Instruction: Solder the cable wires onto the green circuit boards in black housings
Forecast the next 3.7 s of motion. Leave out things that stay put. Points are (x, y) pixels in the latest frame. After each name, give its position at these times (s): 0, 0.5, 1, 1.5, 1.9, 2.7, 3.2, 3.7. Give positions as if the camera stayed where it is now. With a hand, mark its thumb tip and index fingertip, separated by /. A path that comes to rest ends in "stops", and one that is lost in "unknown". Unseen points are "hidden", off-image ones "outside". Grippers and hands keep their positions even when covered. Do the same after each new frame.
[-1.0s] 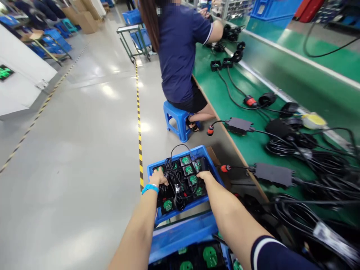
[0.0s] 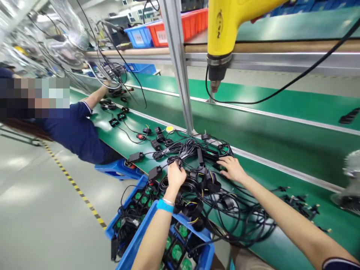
coiled black cable with adapter box: (179, 165) (172, 163) (171, 166) (173, 166) (163, 161) (161, 169) stops
black cable with green circuit board housing: (209, 152) (203, 149) (188, 149) (182, 148) stops
bunch of black cables with round housings: (225, 204) (225, 204) (225, 204) (225, 204) (202, 197) (218, 200) (215, 194) (218, 192)
left hand: (185, 166)/(179, 161) (168, 150)/(164, 149) (167, 151)/(160, 150) (170, 177)/(159, 170) (162, 168)/(155, 163) (188, 193)/(172, 193) (231, 248)/(235, 252) (224, 225)/(225, 225)
right hand: (221, 170)/(219, 163) (215, 159)/(211, 154) (182, 155)/(182, 142) (175, 149)/(176, 143) (182, 185)/(181, 178) (275, 193)/(267, 181) (244, 246)/(235, 224) (243, 234)/(243, 226)

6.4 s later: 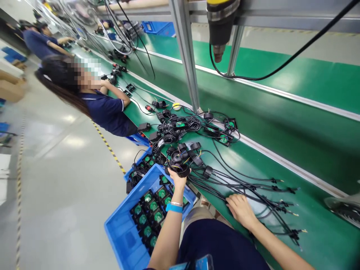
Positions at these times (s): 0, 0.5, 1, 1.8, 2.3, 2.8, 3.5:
bunch of black cables with round housings: (200, 169) (203, 167) (205, 162) (203, 164) (203, 163) (194, 160) (194, 160)
right hand: (230, 201)/(226, 199) (230, 193)/(235, 176) (235, 195)/(239, 176) (179, 179)/(170, 174) (178, 179)/(170, 175) (215, 227)/(209, 219) (242, 154)/(242, 152)

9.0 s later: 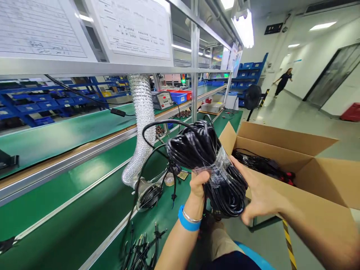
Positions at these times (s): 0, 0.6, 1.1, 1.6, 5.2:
large bundle of black cables with red connectors: (211, 167) (313, 84) (274, 136) (259, 155) (282, 118)
clear plastic wrap: (218, 167) (313, 81) (275, 136) (260, 155) (287, 123)
left hand: (208, 172)/(212, 153) (294, 96)/(289, 87) (251, 132)/(241, 126) (232, 140)/(233, 144) (271, 99)/(274, 109)

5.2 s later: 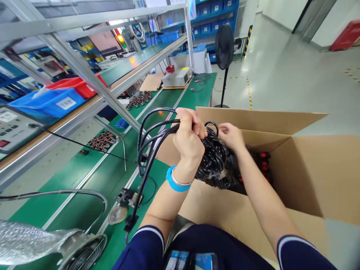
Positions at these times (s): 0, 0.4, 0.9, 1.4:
large bundle of black cables with red connectors: (211, 156) (207, 154) (201, 167) (184, 170)
clear plastic wrap: (217, 180) (205, 172) (309, 142) (309, 140)
left hand: (179, 106)/(198, 124) (169, 109)/(189, 124) (130, 126)/(146, 148) (114, 147)/(137, 167)

